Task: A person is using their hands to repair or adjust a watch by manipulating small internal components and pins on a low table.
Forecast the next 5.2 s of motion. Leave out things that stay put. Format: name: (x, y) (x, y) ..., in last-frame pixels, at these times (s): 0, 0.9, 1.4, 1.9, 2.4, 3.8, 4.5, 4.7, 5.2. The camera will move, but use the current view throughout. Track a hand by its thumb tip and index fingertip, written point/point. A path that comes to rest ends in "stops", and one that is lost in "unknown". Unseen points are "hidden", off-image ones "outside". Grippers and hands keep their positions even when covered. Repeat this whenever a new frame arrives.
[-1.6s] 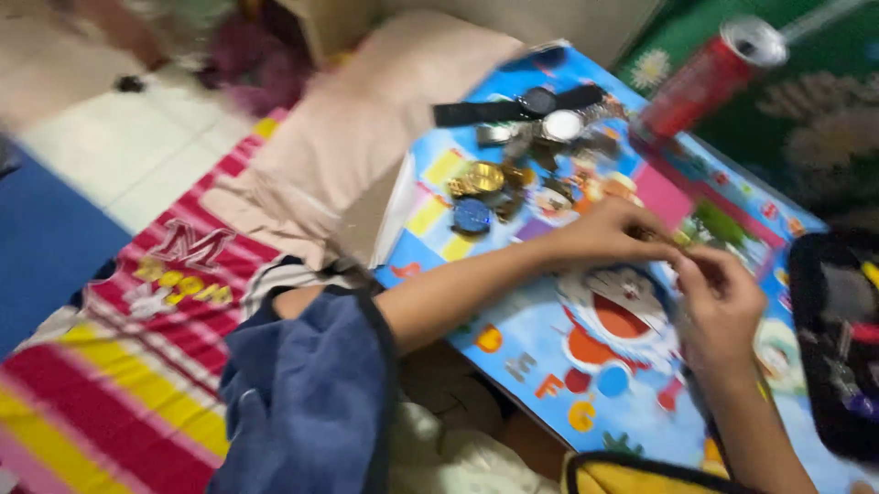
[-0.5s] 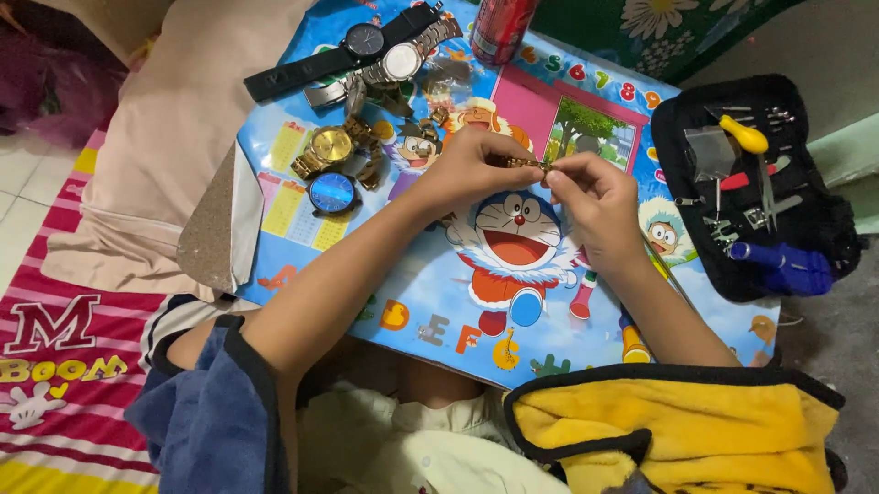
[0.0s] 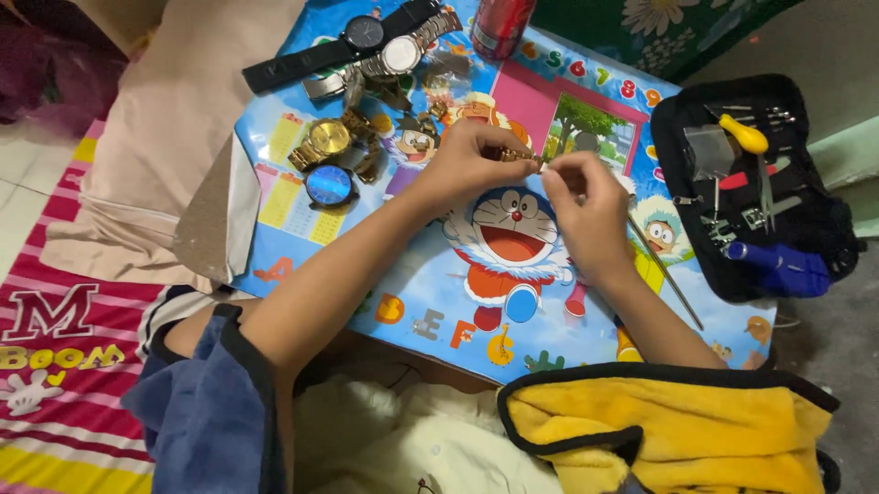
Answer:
gold metal link watch band: (511, 155) (510, 144) (508, 150) (525, 186) (523, 182) (521, 182) (520, 183) (523, 184) (531, 168)
left hand: (533, 164)/(538, 160) (532, 148)/(531, 141) (532, 158)/(533, 151) (541, 198)/(545, 187) (543, 196)/(548, 186) (543, 188)/(543, 171) (542, 193)/(533, 177) (537, 194)/(523, 189) (543, 184)/(544, 175)
right hand: (553, 174)/(550, 173) (539, 190)/(537, 195) (592, 157)/(582, 159) (571, 163)/(564, 164) (560, 171)/(550, 177) (556, 167)/(548, 176) (551, 171)/(542, 179) (553, 174)/(547, 173) (563, 166)/(555, 168)

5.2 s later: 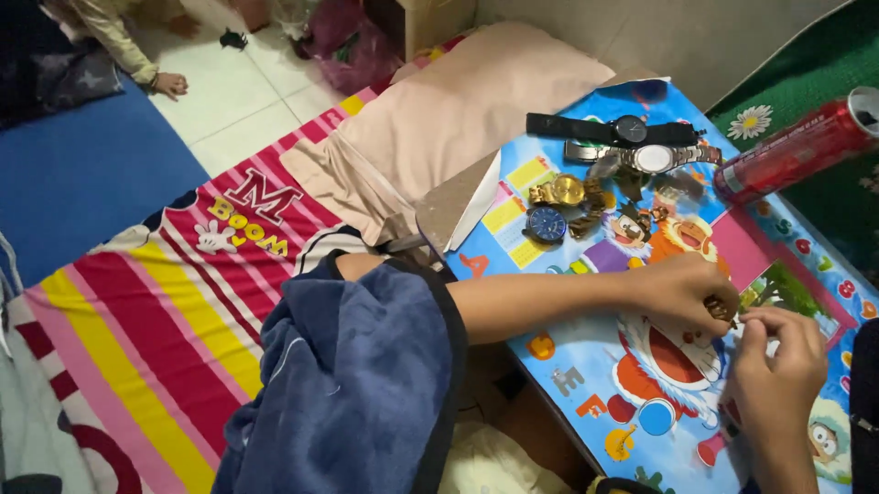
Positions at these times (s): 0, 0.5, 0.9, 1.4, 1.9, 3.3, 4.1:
left hand: (729, 329)/(729, 322) (729, 327)/(725, 325) (742, 316)/(743, 318) (744, 319)/(741, 316) (746, 319)/(739, 318) (752, 328)/(760, 324) (748, 323)/(755, 316)
right hand: (757, 325)/(745, 322) (754, 326)/(739, 318) (764, 326)/(765, 310) (747, 321)/(758, 318) (748, 315)/(758, 314) (750, 326)/(804, 298) (753, 322)/(771, 310)

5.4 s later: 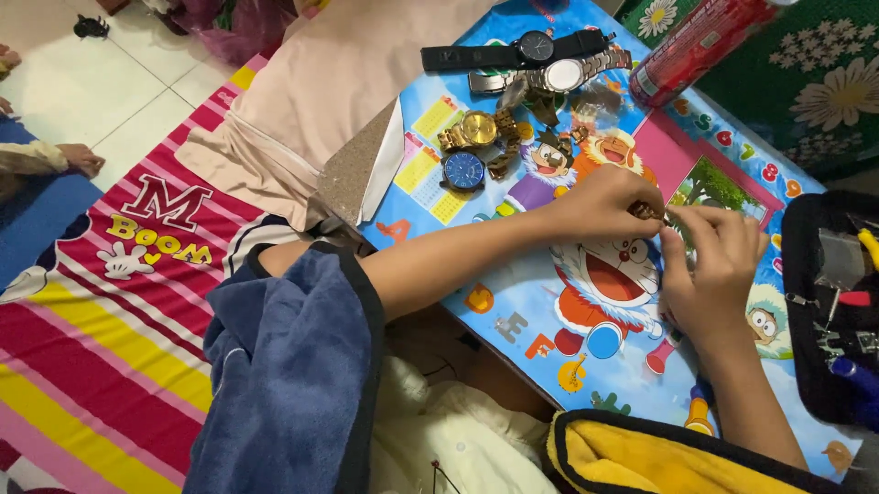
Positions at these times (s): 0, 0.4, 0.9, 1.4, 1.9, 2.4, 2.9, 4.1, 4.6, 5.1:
gold metal link watch band: (646, 211) (648, 221) (647, 226) (653, 205) (648, 205) (658, 195) (655, 207) (660, 209) (651, 213) (645, 225)
left hand: (658, 221)/(661, 222) (664, 230)/(668, 228) (656, 235)/(646, 236) (681, 218)/(682, 210) (684, 224)/(683, 212) (684, 199)/(682, 198) (673, 211)/(679, 205) (681, 226)/(689, 215) (670, 230)/(680, 223) (660, 242)/(668, 231)
right hand: (670, 226)/(671, 209) (679, 222)/(676, 229) (668, 224)/(667, 235) (680, 225)/(681, 216) (686, 225)/(686, 220) (699, 221)/(695, 212) (693, 226)/(692, 219) (690, 229)/(692, 221) (682, 231)/(682, 223) (673, 233)/(672, 235)

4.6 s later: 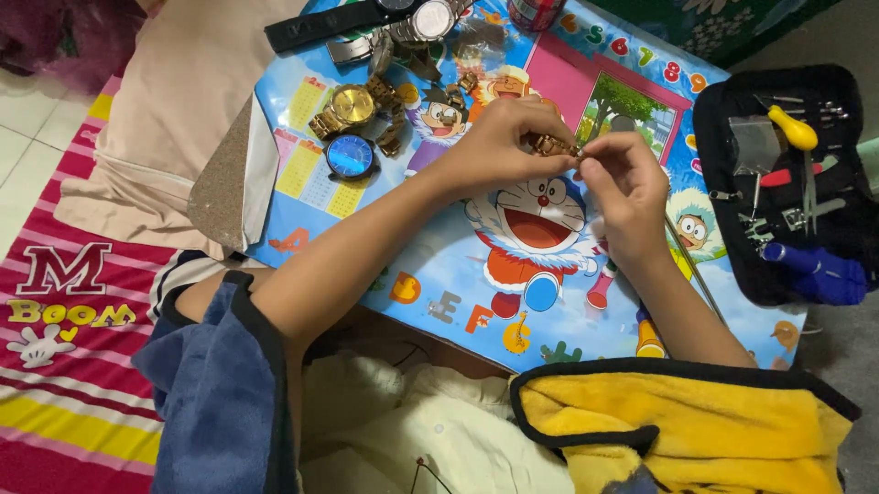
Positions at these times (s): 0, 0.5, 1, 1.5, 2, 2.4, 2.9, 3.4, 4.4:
gold metal link watch band: (552, 147) (551, 161) (552, 165) (553, 159) (556, 156) (567, 155) (579, 160) (581, 162) (590, 177)
left hand: (574, 160)/(581, 150) (570, 175)/(575, 161) (567, 179)/(573, 165) (568, 174)/(577, 161) (570, 168)/(575, 164) (587, 165)/(582, 161) (606, 163)/(603, 153) (605, 163)/(604, 155) (619, 184)/(616, 171)
right hand: (587, 158)/(586, 149) (580, 161)/(580, 164) (628, 145)/(618, 152) (616, 150)/(607, 156) (599, 155)/(595, 158) (609, 149)/(603, 149) (629, 141)/(617, 143) (630, 146)/(620, 147) (648, 135)/(641, 140)

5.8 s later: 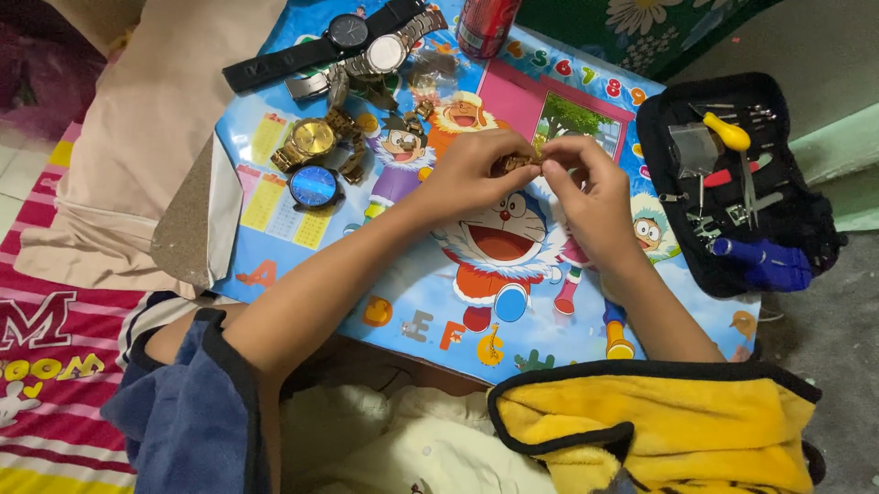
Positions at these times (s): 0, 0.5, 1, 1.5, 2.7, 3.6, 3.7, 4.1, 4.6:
gold metal link watch band: (518, 163) (521, 162) (517, 165) (524, 145) (524, 173) (522, 171) stops
left hand: (539, 165)/(539, 158) (540, 163)/(536, 156) (540, 173)/(537, 163) (526, 151)/(532, 142) (533, 179)/(541, 170) (538, 175)/(538, 169) (537, 181)/(538, 172) stops
right hand: (545, 166)/(541, 153) (552, 162)/(549, 155) (547, 166)/(545, 164) (572, 165)/(571, 158) (561, 179)/(557, 174) (549, 176)/(547, 171) stops

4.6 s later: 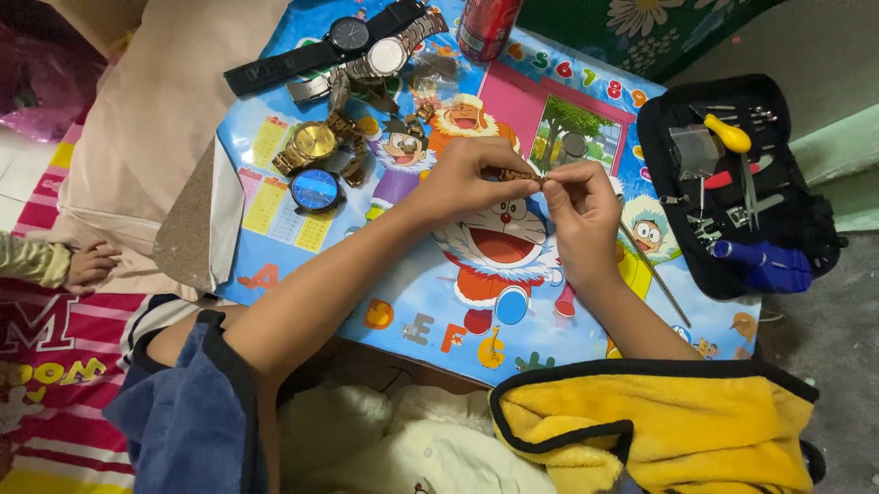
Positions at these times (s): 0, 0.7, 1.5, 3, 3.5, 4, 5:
gold metal link watch band: (516, 176) (512, 174) (509, 155) (516, 186) (514, 187) stops
left hand: (538, 186)/(541, 177) (534, 184)/(535, 181) (525, 162)/(526, 158) (536, 199)/(539, 189) (537, 199)/(540, 189) (536, 200)/(539, 189) (524, 199)/(527, 186)
right hand: (551, 177)/(551, 175) (546, 178)/(545, 175) (538, 197)/(528, 196) (552, 175)/(544, 179) (552, 176)/(542, 179) (551, 176)/(543, 178) (545, 180)/(535, 182)

